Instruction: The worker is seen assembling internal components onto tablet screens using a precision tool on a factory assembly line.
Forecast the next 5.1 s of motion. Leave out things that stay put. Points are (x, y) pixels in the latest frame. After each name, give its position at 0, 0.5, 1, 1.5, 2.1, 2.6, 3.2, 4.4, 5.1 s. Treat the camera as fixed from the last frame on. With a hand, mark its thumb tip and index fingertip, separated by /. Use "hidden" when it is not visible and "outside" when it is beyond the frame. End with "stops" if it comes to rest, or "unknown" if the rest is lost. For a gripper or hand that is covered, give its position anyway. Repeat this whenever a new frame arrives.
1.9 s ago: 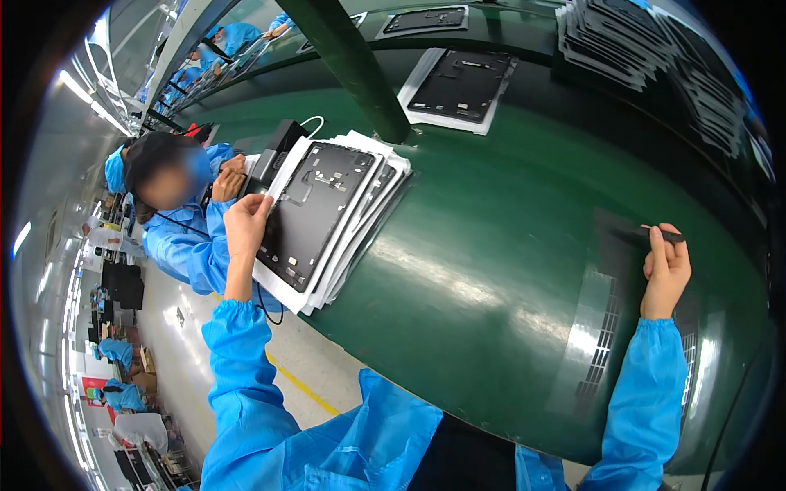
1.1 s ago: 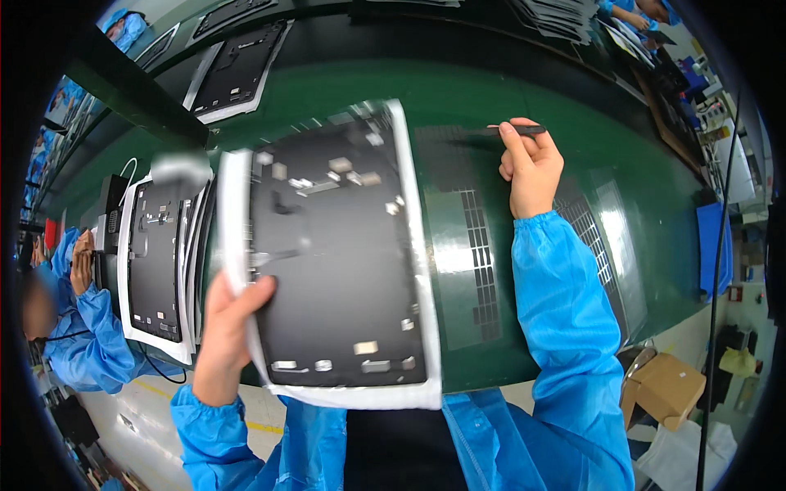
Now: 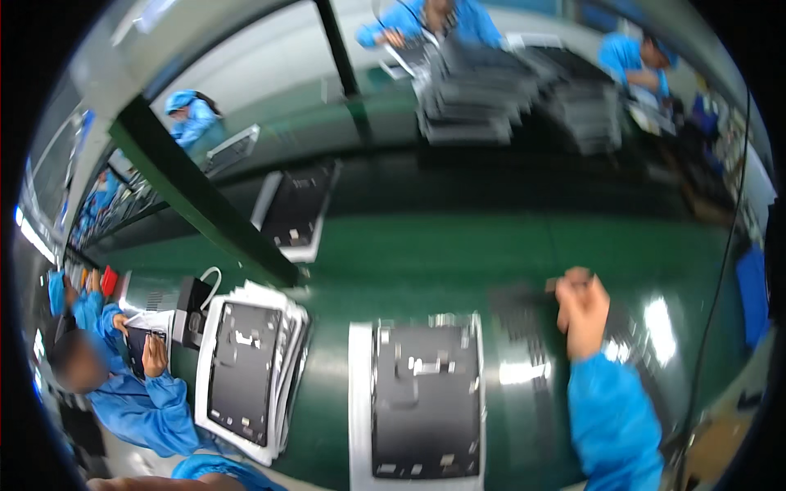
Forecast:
black tweezers: (562, 286) (557, 287) (552, 286) (553, 284) (540, 304) (545, 308) (544, 309) (545, 299) (543, 350)
small black adhesive strip: hidden hidden hidden hidden hidden hidden (509, 334) (511, 331) (457, 399)
left hand: (255, 351)/(210, 252) (248, 336)/(166, 231) (428, 376)/(418, 324) (480, 397)/(477, 359) (506, 356)/(503, 316) (502, 357)/(502, 323) (500, 356)/(503, 327) (419, 338)/(422, 324) (371, 427)/(372, 417)
right hand: (561, 284)/(566, 277) (555, 284)/(563, 278) (554, 284)/(560, 276) (554, 279)/(560, 271) (542, 303)/(544, 293) (543, 310)/(545, 299) (542, 310)/(545, 299) (548, 296)/(549, 290) (540, 353)/(551, 336)

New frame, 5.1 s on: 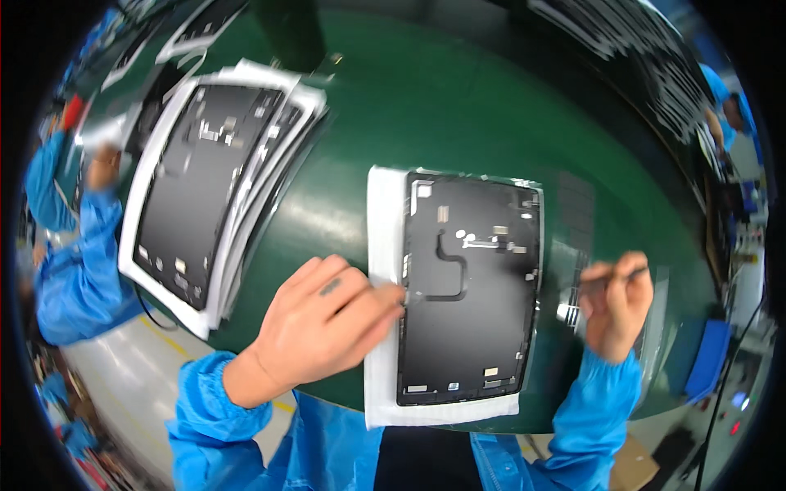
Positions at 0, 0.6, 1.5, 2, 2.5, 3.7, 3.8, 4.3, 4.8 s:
black tablet housing on white foam sheet: (469, 291) (473, 284) (470, 277) (471, 280) (474, 283) (448, 285) (452, 287) (464, 294) (464, 294)
black tweezers: (610, 279) (480, 314) (474, 298) (471, 297) (472, 290) (615, 273) (612, 276) (601, 232) (605, 236)
small black adhesive strip: (496, 295) (412, 350) (413, 336) (412, 334) (410, 324) hidden hidden hidden hidden
left hand: (378, 305)/(390, 292) (385, 358)/(392, 352) (379, 355)/(390, 348) (381, 358)/(403, 350) (377, 355)/(403, 348) (366, 345)/(391, 340) (378, 347)/(407, 339) (551, 260)/(567, 220) (552, 266)/(565, 226)
right hand: (613, 280)/(618, 268) (481, 323)/(494, 294) (468, 301)/(480, 272) (464, 301)/(474, 273) (462, 296)/(471, 274) (620, 273)/(625, 261) (615, 277)/(621, 263) (603, 230)/(605, 220) (604, 237)/(608, 225)

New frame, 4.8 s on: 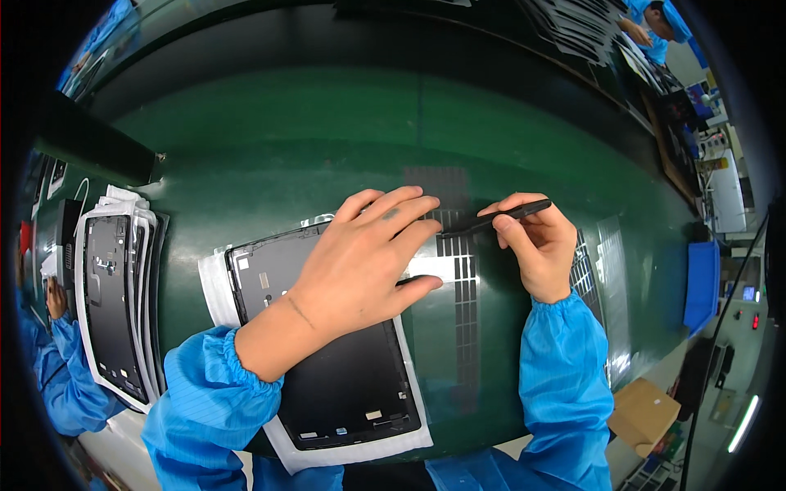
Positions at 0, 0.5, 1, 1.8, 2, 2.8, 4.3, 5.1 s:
black tweezers: (496, 218) (495, 217) (495, 220) (527, 222) (434, 260) (295, 296) (294, 289) (285, 293)
small black adhesive strip: hidden hidden (440, 246) (468, 251) (363, 307) (258, 345) (258, 336) (254, 337)
left hand: (429, 279)/(431, 228) (429, 279)/(432, 233) (431, 279)/(432, 235) (339, 267)/(336, 228) (236, 314)/(232, 292) (249, 363)/(246, 355) (251, 366)/(254, 352) (234, 336)/(226, 327)
right hand: (495, 220)/(497, 203) (496, 216)/(498, 202) (495, 218)/(496, 203) (538, 215)/(537, 203) (442, 253)/(443, 231) (294, 293)/(303, 256) (288, 289)/(298, 258) (279, 298)/(287, 267)

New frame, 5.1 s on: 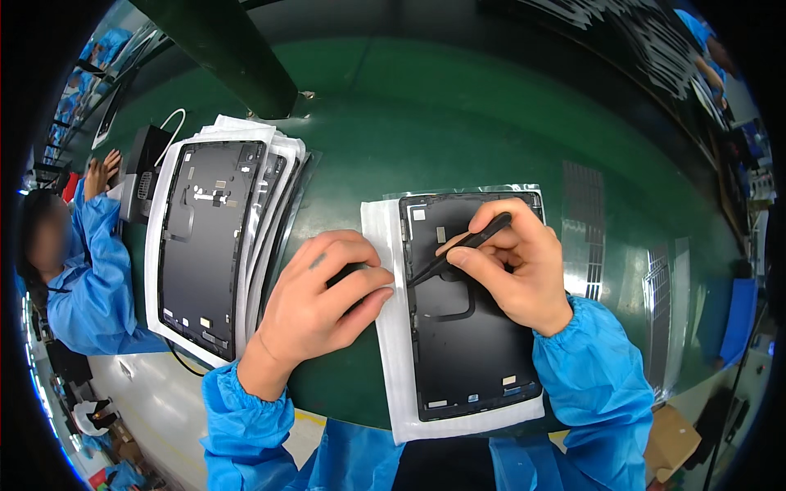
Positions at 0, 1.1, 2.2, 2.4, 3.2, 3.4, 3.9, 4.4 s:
black tweezers: (461, 250) (469, 224) (601, 202) (603, 203) (603, 202) (592, 198) (594, 197) (620, 196)
left hand: (380, 291)/(382, 279) (386, 292)/(409, 292) (560, 245)/(563, 195) (560, 245)/(564, 197) (556, 244)/(565, 204) (543, 241)/(556, 201) (542, 238)/(551, 199) (554, 225)/(566, 181)
right hand: (452, 255)/(469, 226) (472, 220)/(487, 197) (601, 202)/(605, 192) (604, 203)/(609, 193) (604, 200)/(608, 193) (594, 196)/(598, 190) (593, 196)/(597, 189) (621, 195)/(624, 190)

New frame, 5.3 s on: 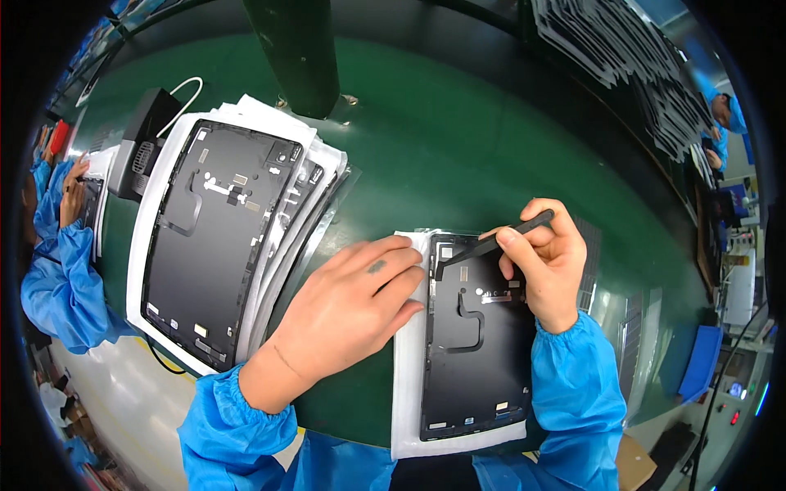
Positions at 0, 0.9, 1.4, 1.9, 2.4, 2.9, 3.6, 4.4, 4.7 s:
black tablet housing on white foam sheet: (479, 338) (479, 338) (479, 338) (479, 338) (479, 338) (479, 338) (479, 338) (479, 338) (460, 337)
black tweezers: (497, 239) (493, 241) (493, 243) (491, 241) (490, 239) (498, 229) (496, 219) (502, 215) (509, 203)
right hand: (499, 228)/(519, 213) (496, 232)/(516, 214) (493, 234)/(513, 218) (492, 234)/(510, 219) (488, 236)/(505, 219) (494, 222)/(512, 210) (505, 211)/(513, 203) (498, 211)/(509, 203) (506, 201)/(514, 191)

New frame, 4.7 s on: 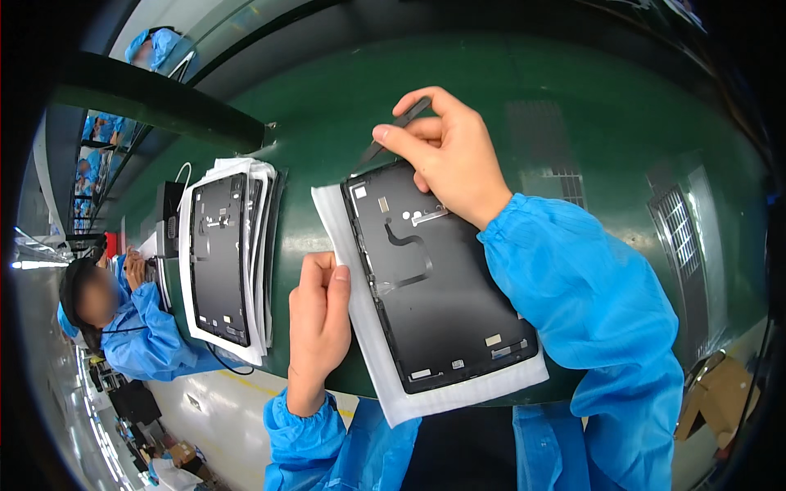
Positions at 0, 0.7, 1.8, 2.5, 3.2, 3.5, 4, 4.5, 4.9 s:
black tablet housing on white foam sheet: (436, 277) (255, 63) stops
black tablet housing on white foam sheet: (220, 258) (220, 258) (240, 260) (229, 262) (406, 238) (403, 247) stops
black tweezers: (393, 131) (580, 137) (587, 130) (593, 120) (609, 136) (603, 164) (595, 159) (577, 166) (575, 168)
clear sheet of black adhesive strips: (559, 196) (559, 196) (559, 196) (559, 196) (559, 196) (559, 196) (564, 273) (558, 260) (558, 260)
left hand: (345, 271)/(342, 267) (298, 89)/(274, 76) (194, 275)/(192, 276) (186, 281)/(189, 263) (344, 263)/(349, 264) (428, 274)/(414, 247) (544, 272)/(534, 225) (520, 230)/(514, 177) (520, 233)/(516, 174)
right hand: (381, 132)/(398, 118) (589, 127)/(596, 121) (597, 120)/(601, 114) (601, 113)/(602, 106) (614, 131)/(617, 122) (613, 155)/(609, 143) (594, 157)/(593, 137) (571, 172)/(573, 154) (573, 172)/(572, 153)

